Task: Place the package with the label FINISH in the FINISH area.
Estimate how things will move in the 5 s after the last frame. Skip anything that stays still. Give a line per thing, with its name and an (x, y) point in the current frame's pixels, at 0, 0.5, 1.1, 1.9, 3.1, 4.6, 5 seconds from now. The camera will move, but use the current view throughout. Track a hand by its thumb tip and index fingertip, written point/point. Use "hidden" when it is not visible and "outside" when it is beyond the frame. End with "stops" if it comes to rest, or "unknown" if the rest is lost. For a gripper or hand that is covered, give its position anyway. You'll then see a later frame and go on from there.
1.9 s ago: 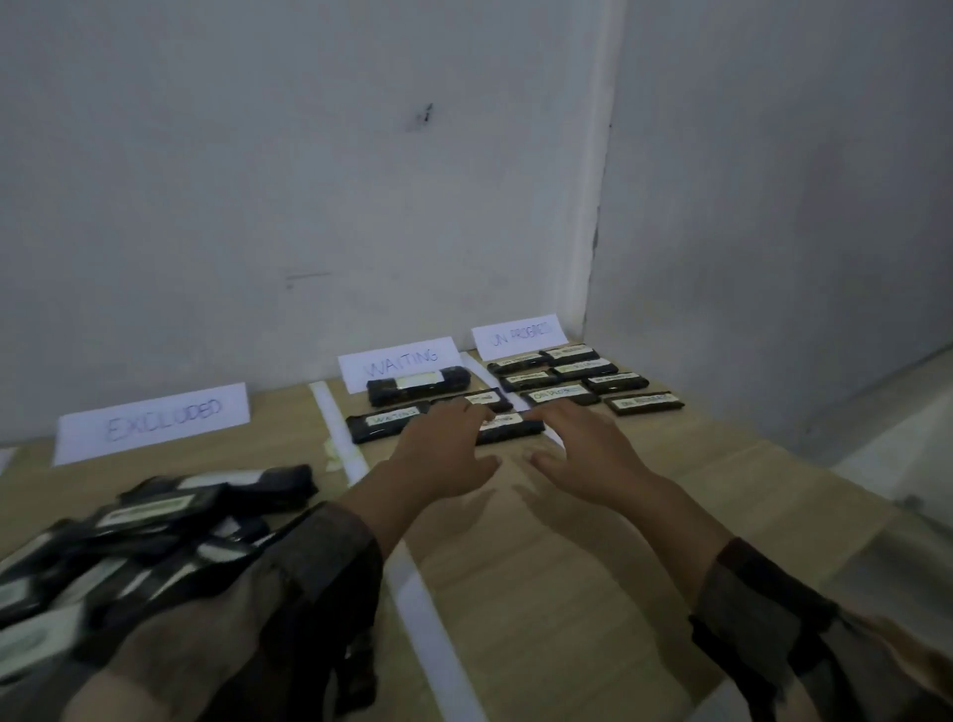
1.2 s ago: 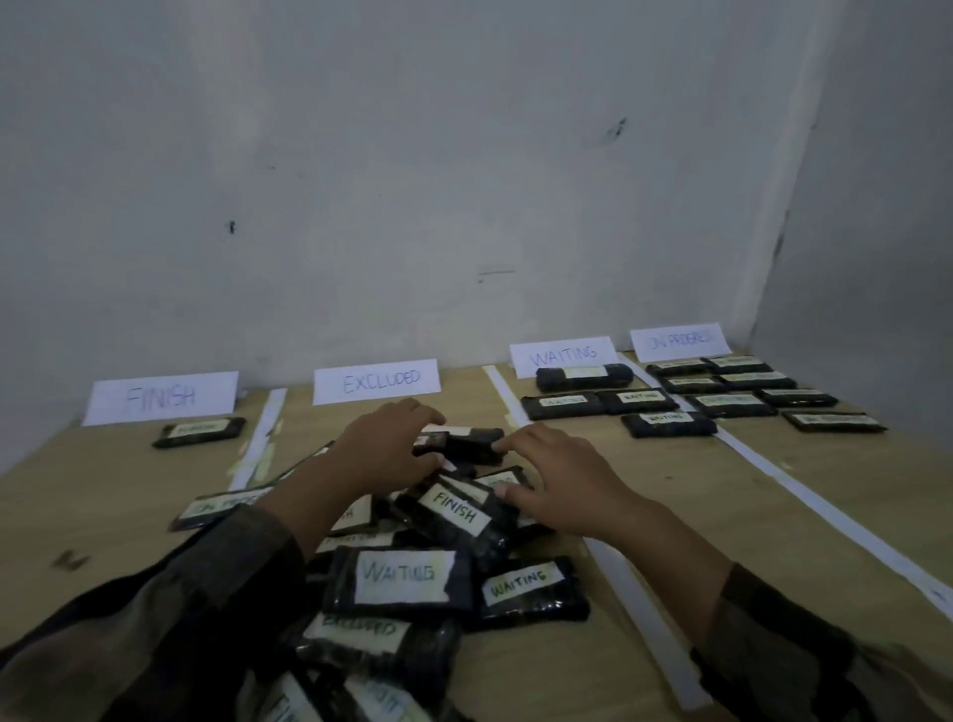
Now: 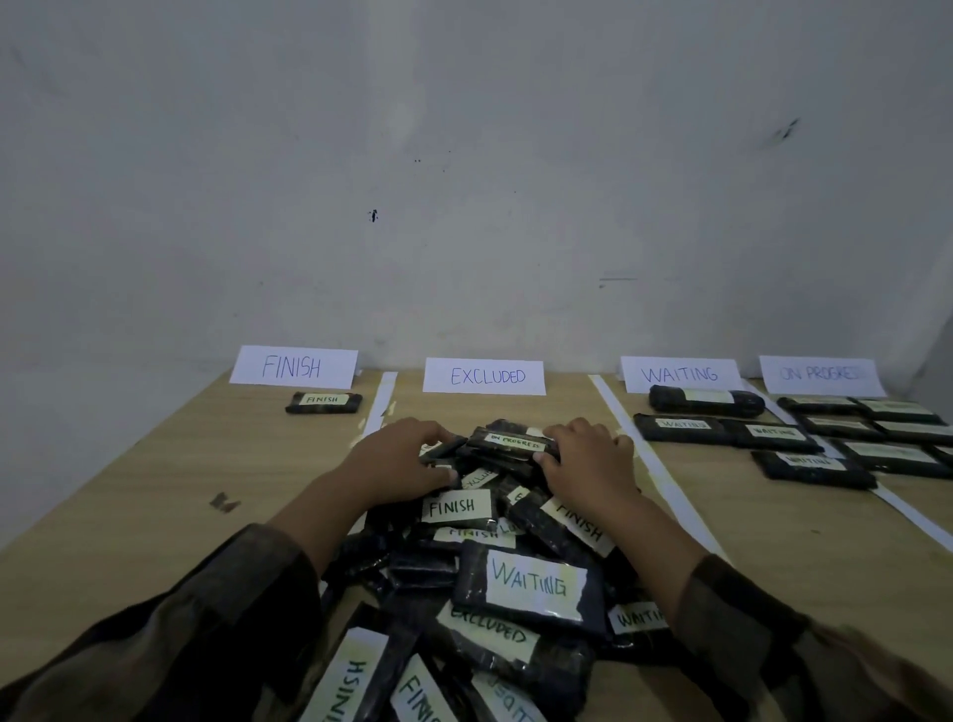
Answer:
small black package labeled ON PROGRESS: (514, 442) (508, 447) (513, 435) (806, 441) (939, 495) stops
left hand: (459, 471)/(456, 437) (478, 440)/(468, 422) (478, 424)/(471, 402) (743, 457)/(734, 402) (915, 543)/(893, 500) (716, 475)/(701, 423) (601, 488)/(598, 460)
right hand: (537, 444)/(545, 424) (534, 464)/(528, 441) (534, 457)/(524, 404) (840, 466)/(821, 410) outside/(939, 469) (730, 481)/(723, 436) (638, 524)/(627, 482)

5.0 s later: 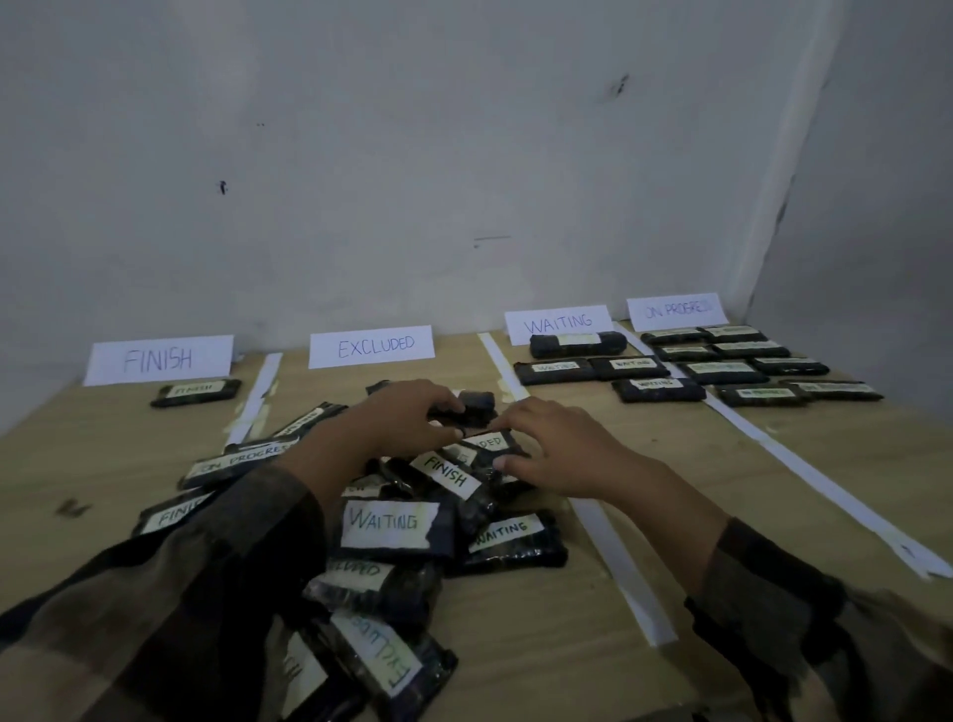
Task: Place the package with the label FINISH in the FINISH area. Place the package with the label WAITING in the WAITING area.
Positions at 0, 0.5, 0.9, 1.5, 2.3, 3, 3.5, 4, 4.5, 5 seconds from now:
black package labeled FINISH: (447, 479) (448, 473) (434, 438) (327, 362) (116, 381) (96, 400) stops
left hand: (461, 430)/(462, 407) (431, 463)/(433, 435) (414, 429)/(401, 405) (237, 396)/(228, 362) (15, 443)/outside (43, 452)/(32, 434) (59, 430)/(49, 409) (208, 391)/(200, 365) (333, 425)/(344, 381) (391, 459)/(399, 415)
right hand: (490, 456)/(485, 421) (450, 497)/(453, 447) (435, 479)/(440, 385) (337, 397)/(333, 322) (131, 404)/(142, 358) (107, 414)/(133, 389) (115, 390)/(125, 355) (233, 373)/(241, 335) (373, 410)/(370, 369) (405, 459)/(410, 423)

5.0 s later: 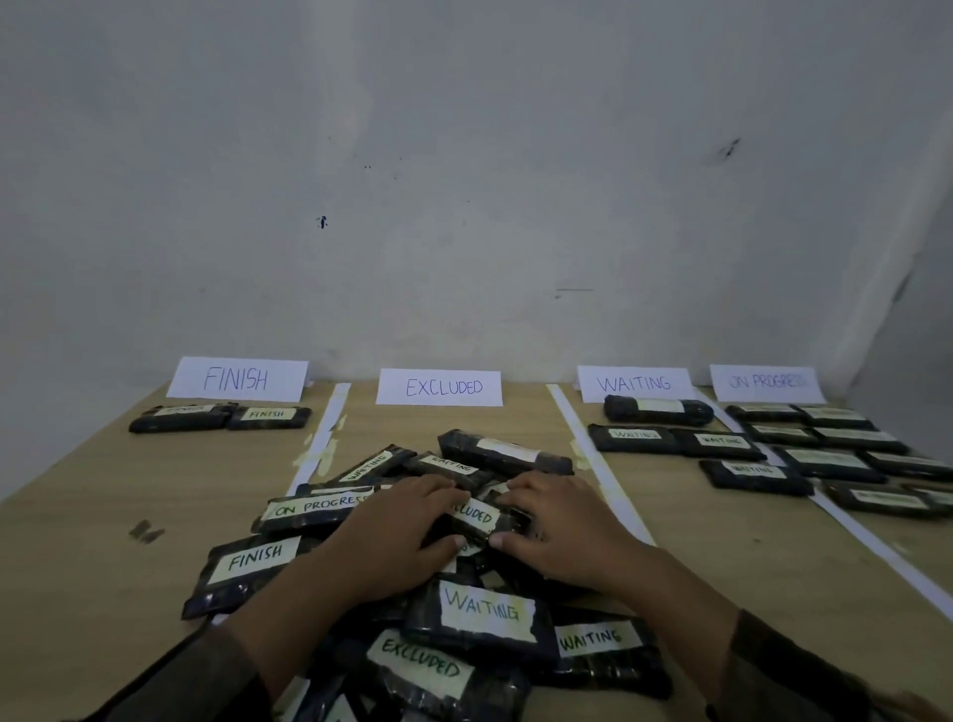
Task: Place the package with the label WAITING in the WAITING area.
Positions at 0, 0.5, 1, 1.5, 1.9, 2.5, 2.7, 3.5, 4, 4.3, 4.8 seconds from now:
small black package labeled EXCLUDED: (479, 517) (478, 522) (487, 524) (488, 532) (497, 546) stops
small black package labeled WAITING: (447, 469) (447, 469) (447, 469) (447, 469) hidden hidden hidden (445, 478) (443, 475) (439, 470) (475, 458)
left hand: (470, 530)/(480, 478) (451, 513)/(462, 486) (458, 516)/(466, 491) (459, 518)/(476, 498) (466, 458)/(454, 412) (443, 451)/(436, 424) (430, 478)/(444, 427) (442, 494)/(439, 473) (418, 461)/(429, 437) (423, 442)/(440, 437) (452, 430)/(454, 429)
right hand: (484, 531)/(487, 486) (498, 545)/(496, 507) (517, 469)/(522, 445) (535, 482)/(541, 464) (538, 509)/(543, 444) (527, 499)/(529, 439) (531, 492)/(530, 448) (490, 479)/(496, 459) (437, 483)/(465, 493) (457, 455)/(470, 476) (481, 482)/(483, 425)

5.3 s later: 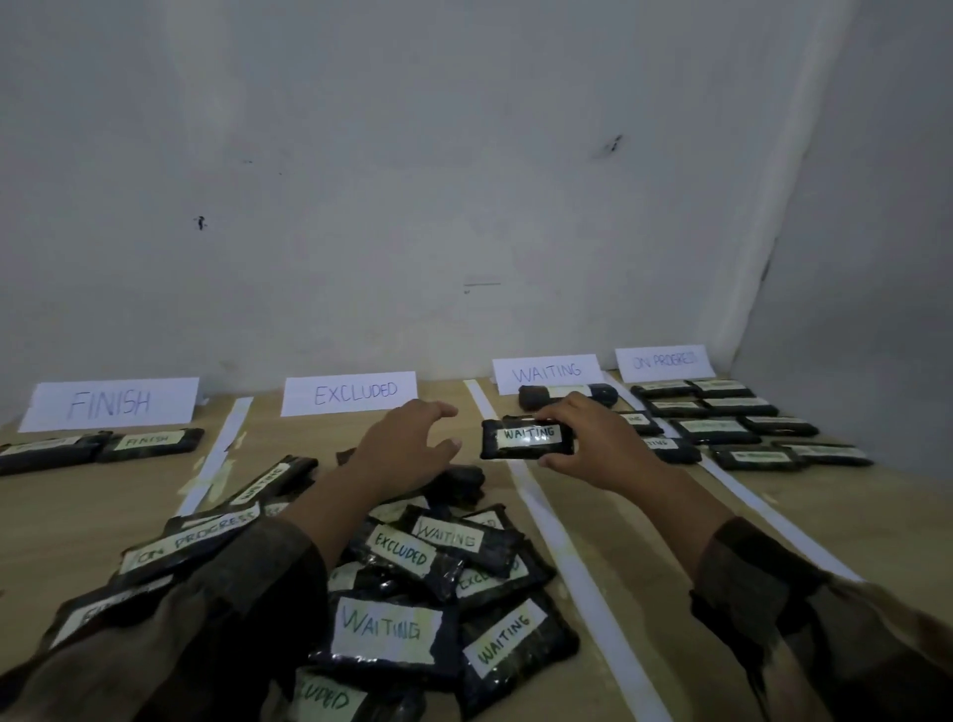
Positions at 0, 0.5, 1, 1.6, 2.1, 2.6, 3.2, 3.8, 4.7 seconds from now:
small black package labeled WAITING: (527, 438) (570, 447) stops
black package labeled WAITING: (453, 537) (453, 537) (453, 537) (453, 537) (453, 537) (443, 540) (471, 502) (651, 477) (680, 484)
left hand: (459, 434)/(458, 404) (522, 451)/(519, 418) (510, 436)/(508, 408) (408, 508)/(422, 485) (333, 568)/(368, 527) (401, 510)/(407, 494) (445, 469)/(441, 473) (567, 485)/(560, 440) (640, 541)/(627, 502)
right hand: (534, 457)/(533, 409) (577, 458)/(575, 422) (568, 452)/(563, 415) (440, 549)/(434, 517) (407, 573)/(412, 523) (452, 545)/(437, 511) (472, 530)/(471, 467) (655, 509)/(647, 453) (695, 503)/(671, 457)

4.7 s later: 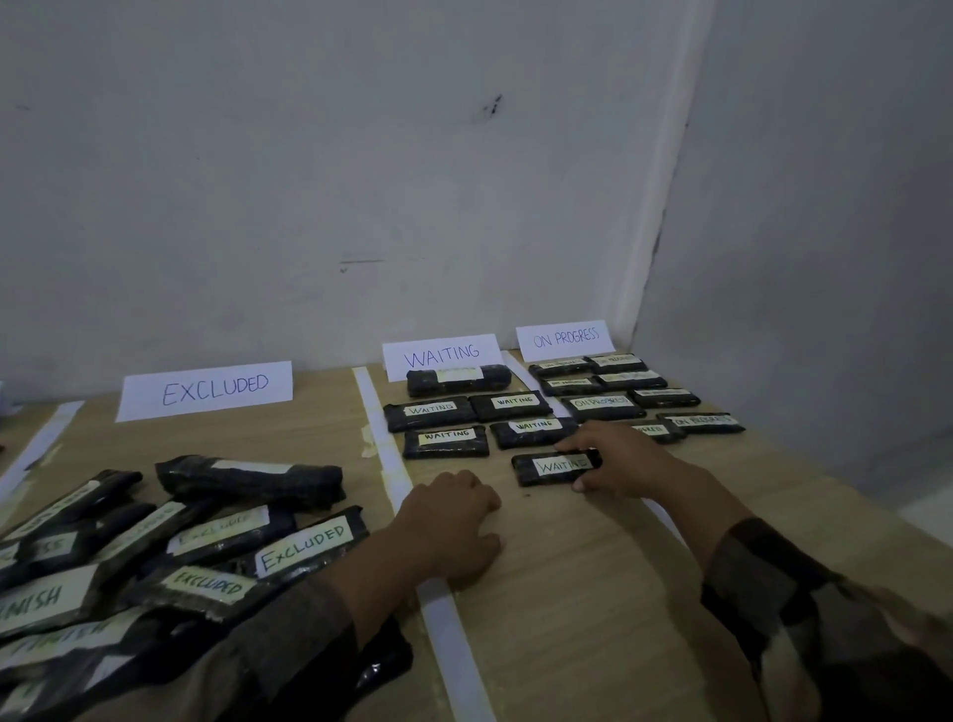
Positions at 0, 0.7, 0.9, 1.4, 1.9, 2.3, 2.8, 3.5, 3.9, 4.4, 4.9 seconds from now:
wide black package with white WAITING label: (203, 679) (203, 679) (203, 679) (203, 679) (203, 679) (197, 667) (148, 663) (280, 527) (442, 474) (465, 474) (446, 484)
left hand: (507, 532)/(502, 491) (415, 501)/(417, 450) (337, 533)/(348, 480) (105, 666)/(167, 575) outside/(33, 614) outside/(7, 661) (56, 660)/(38, 668) (150, 515)/(186, 479) (343, 502)/(354, 451) (417, 498)/(424, 450) (387, 497)/(400, 454)
right hand: (571, 485)/(552, 439) (439, 501)/(435, 466) (355, 558)/(350, 512) outside/(103, 672) (33, 709)/(100, 659) outside/(99, 638) outside/(60, 631) (257, 596)/(264, 485) (436, 516)/(434, 438) (465, 501)/(464, 440) (426, 512)/(424, 459)

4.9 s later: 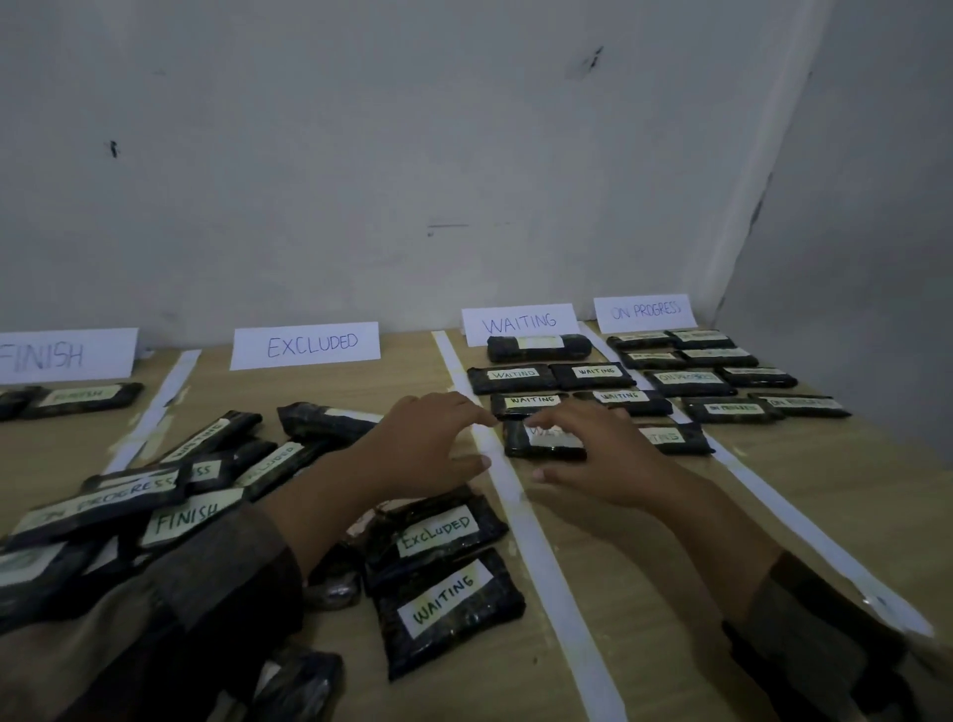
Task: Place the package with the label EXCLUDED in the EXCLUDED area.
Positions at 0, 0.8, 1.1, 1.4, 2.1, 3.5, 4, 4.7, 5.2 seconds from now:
small black package labeled EXCLUDED: hidden (336, 516) (331, 516) (332, 504) (365, 457) (384, 369) (353, 371) stops
left hand: (492, 452)/(500, 412) (329, 522)/(338, 481) (321, 523)/(324, 488) (325, 508)/(321, 476) (319, 487)/(321, 414) (310, 373)/(309, 358) (286, 403)/(294, 374) (341, 519)/(359, 477) (372, 502)/(376, 451)
right hand: (526, 468)/(522, 419) (370, 532)/(388, 485) (362, 539)/(383, 500) (352, 535)/(367, 467) (385, 481)/(395, 428) (399, 370)/(395, 345) (325, 394)/(323, 365) (394, 491)/(369, 464) (404, 498)/(373, 468)

